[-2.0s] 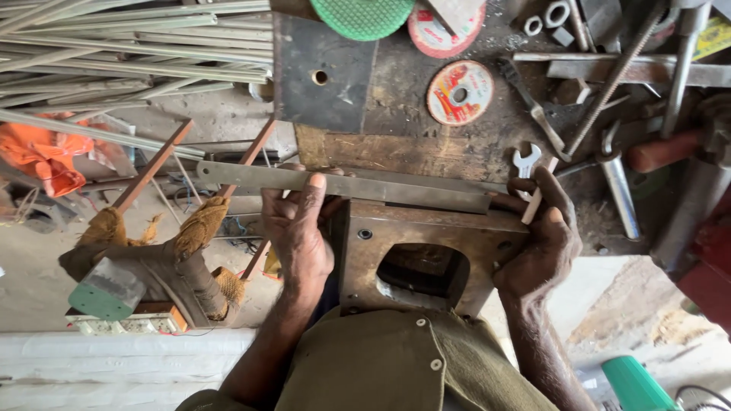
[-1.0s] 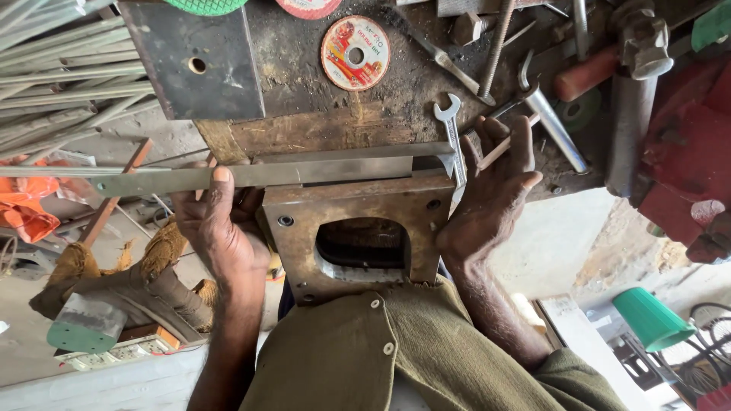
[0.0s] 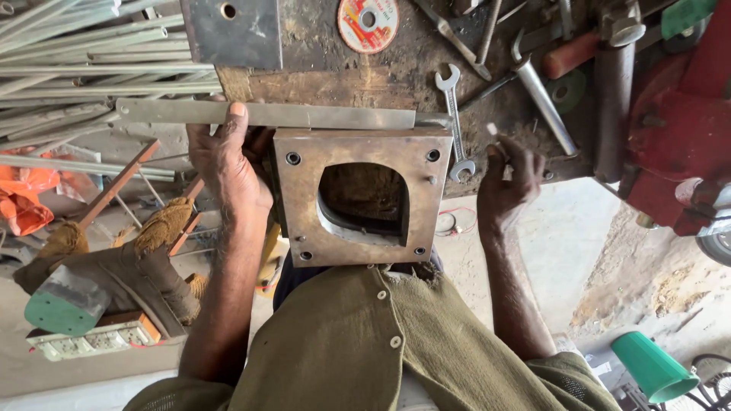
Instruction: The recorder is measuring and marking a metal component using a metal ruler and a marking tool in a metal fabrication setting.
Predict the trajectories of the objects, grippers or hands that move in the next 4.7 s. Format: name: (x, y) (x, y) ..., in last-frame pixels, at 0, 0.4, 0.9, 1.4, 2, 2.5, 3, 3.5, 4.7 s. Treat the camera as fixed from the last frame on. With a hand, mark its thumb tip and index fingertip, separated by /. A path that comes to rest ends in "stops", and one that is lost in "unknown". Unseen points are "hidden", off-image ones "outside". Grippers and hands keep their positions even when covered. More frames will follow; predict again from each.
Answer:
long steel ruler: (265, 114) (265, 111) (265, 114) (264, 119) (238, 112) (262, 103) (259, 41) (334, 15) (334, 15)
small pink stone stick: (496, 135) (474, 127) (495, 111) stops
square steel die plate with cutout: (361, 199) (361, 199) (361, 199) (361, 199) (361, 199) (361, 199) (361, 199) (353, 170) (351, 153)
left hand: (240, 112)/(222, 106) (233, 108)/(215, 100) (236, 109)/(216, 100) (248, 118)/(230, 111) (236, 124)/(219, 114) (256, 98)/(248, 91) (246, 48)/(257, 30) (241, 105)/(248, 74) (270, 264)/(252, 210)
right hand: (496, 148)/(502, 143) (480, 144)/(487, 129) (498, 117)/(507, 106) (511, 104)/(504, 96) (504, 106)/(494, 95) (513, 94)/(506, 85) (522, 78)/(513, 72) (519, 69)/(509, 65) (480, 88)/(473, 82)

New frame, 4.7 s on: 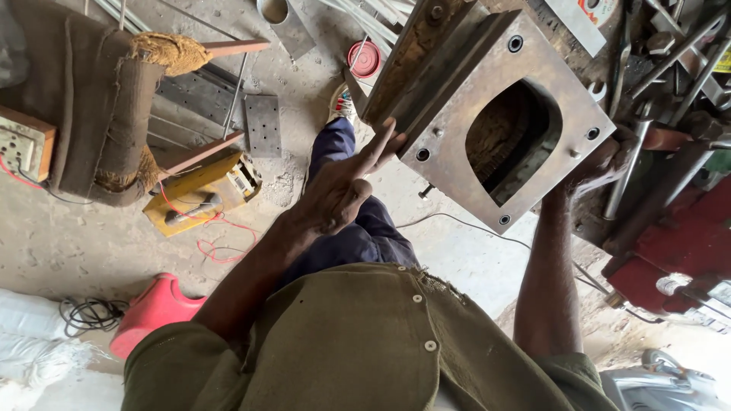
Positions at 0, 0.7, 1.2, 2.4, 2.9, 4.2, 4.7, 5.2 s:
square steel die plate with cutout: (509, 128) (521, 129) (549, 155) (553, 192) (580, 180) (514, 154) (483, 144) (501, 138)
left hand: (372, 175)/(383, 117) (355, 193)/(374, 126) (511, 199)/(519, 148) (541, 228)/(560, 180) (557, 223)/(567, 171) (552, 217)/(575, 183) (539, 194)/(549, 195) (472, 73)/(476, 54)
right hand: (542, 161)/(536, 155) (587, 121)/(581, 112) (616, 162)/(624, 154) (472, 298)/(539, 254) (568, 227)/(605, 171) (534, 207)/(547, 195) (541, 188)/(546, 178) (558, 183)/(556, 167)

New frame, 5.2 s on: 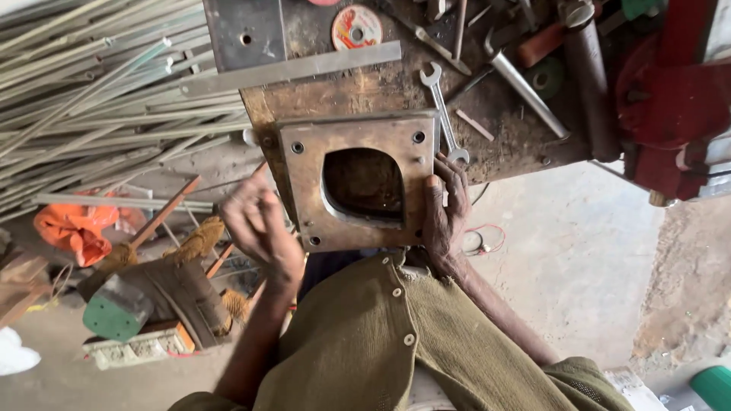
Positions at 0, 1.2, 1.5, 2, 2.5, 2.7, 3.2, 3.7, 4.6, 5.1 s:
square steel die plate with cutout: (360, 185) (356, 172) (359, 169) (355, 168) (358, 171) (359, 173) stops
left hand: (266, 200)/(254, 193) (275, 203)/(277, 176) (277, 200)/(279, 175) (276, 199)/(279, 173) (275, 195)/(280, 173) (295, 192)/(284, 173) (382, 194)/(386, 186) (380, 181)/(386, 166) (397, 186)/(384, 181) (401, 189)/(380, 181)
right hand: (434, 180)/(433, 162) (325, 168)/(333, 160) (326, 172)/(332, 163) (323, 173)/(327, 168) (326, 174)/(330, 170) (330, 186)/(332, 179) (426, 168)/(430, 156) (434, 169)/(434, 156) (438, 169)/(437, 154) (444, 166)/(445, 151)

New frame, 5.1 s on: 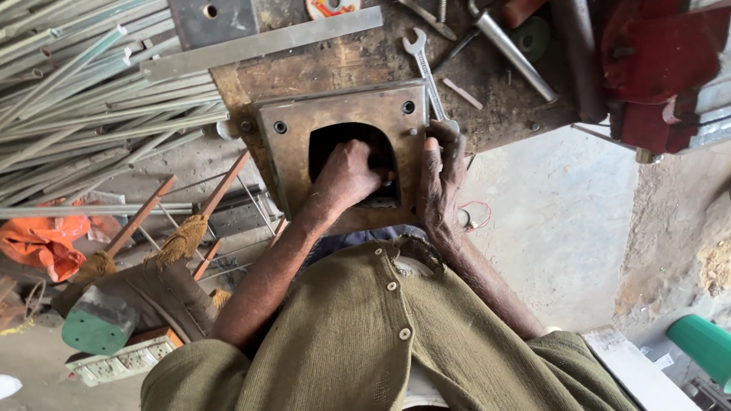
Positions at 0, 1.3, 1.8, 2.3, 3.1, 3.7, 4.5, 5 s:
square steel die plate with cutout: (349, 162) (389, 153) stops
thin steel punch rod: hidden outside outside outside (386, 22) outside outside outside
hammer with dark handle: (578, 43) (578, 43) (578, 43) (578, 43) (578, 43) outside (623, 19) (622, 14)
left hand: (389, 174)/(366, 168) (423, 173)/(421, 162) (442, 176)/(428, 162) (439, 176)/(424, 164) (391, 44)/(403, 37) outside (348, 43)/(329, 37) (339, 49)/(321, 35)
right hand: (431, 144)/(431, 129) (490, 73)/(492, 65) outside outside outside outside (582, 2)/outside (584, 0)/outside

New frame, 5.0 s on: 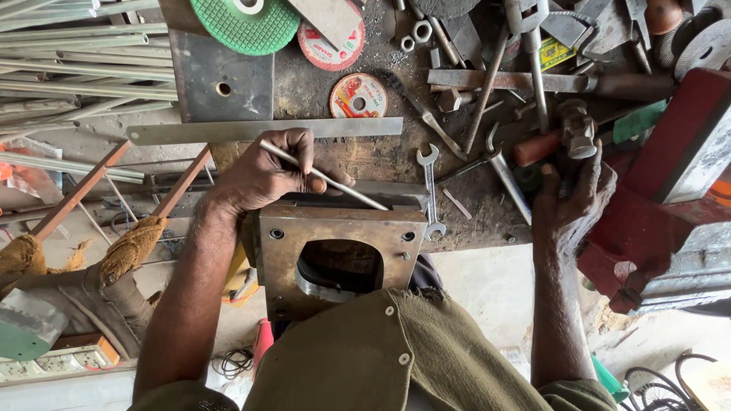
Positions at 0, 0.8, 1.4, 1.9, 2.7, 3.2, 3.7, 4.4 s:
thin steel punch rod: (323, 176) (329, 174) (327, 176) (325, 173) (326, 187) (342, 188) (337, 193) (339, 195)
hammer with dark handle: (577, 166) (583, 162) (584, 159) (586, 159) (621, 169) (321, 176) (186, 184) (71, 239)
left hand: (315, 181)/(298, 175) (317, 181)/(305, 174) (316, 185)/(306, 177) (318, 183)/(301, 176) (352, 186)/(367, 177) (359, 180)/(381, 184) (363, 189)/(381, 192) (355, 187)/(381, 194)
right hand: (547, 170)/(597, 144) (553, 171)/(601, 141) (553, 167)/(600, 139) (552, 167)/(601, 139) (572, 165)/(629, 131) (320, 178)/(256, 81) (204, 162)/(173, 152) (118, 155)/(81, 160)

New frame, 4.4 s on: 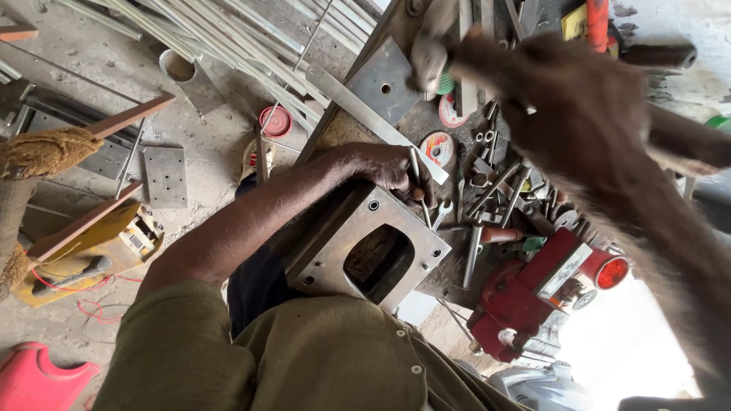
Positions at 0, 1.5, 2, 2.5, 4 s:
thin steel punch rod: (420, 187) (401, 179) (406, 176) (421, 195) (421, 149)
hammer with dark handle: (560, 97) (554, 118) (570, 122) (557, 134) (519, 231)
left hand: (402, 191)/(432, 203) (381, 181)/(414, 197) (392, 185)/(420, 195) (404, 194)/(418, 201) (420, 161)/(427, 164)
right hand: (494, 67)/(448, 47) (502, 110)/(506, 65) (501, 103)/(502, 65) (494, 134)/(447, 111) (494, 228)/(513, 208)

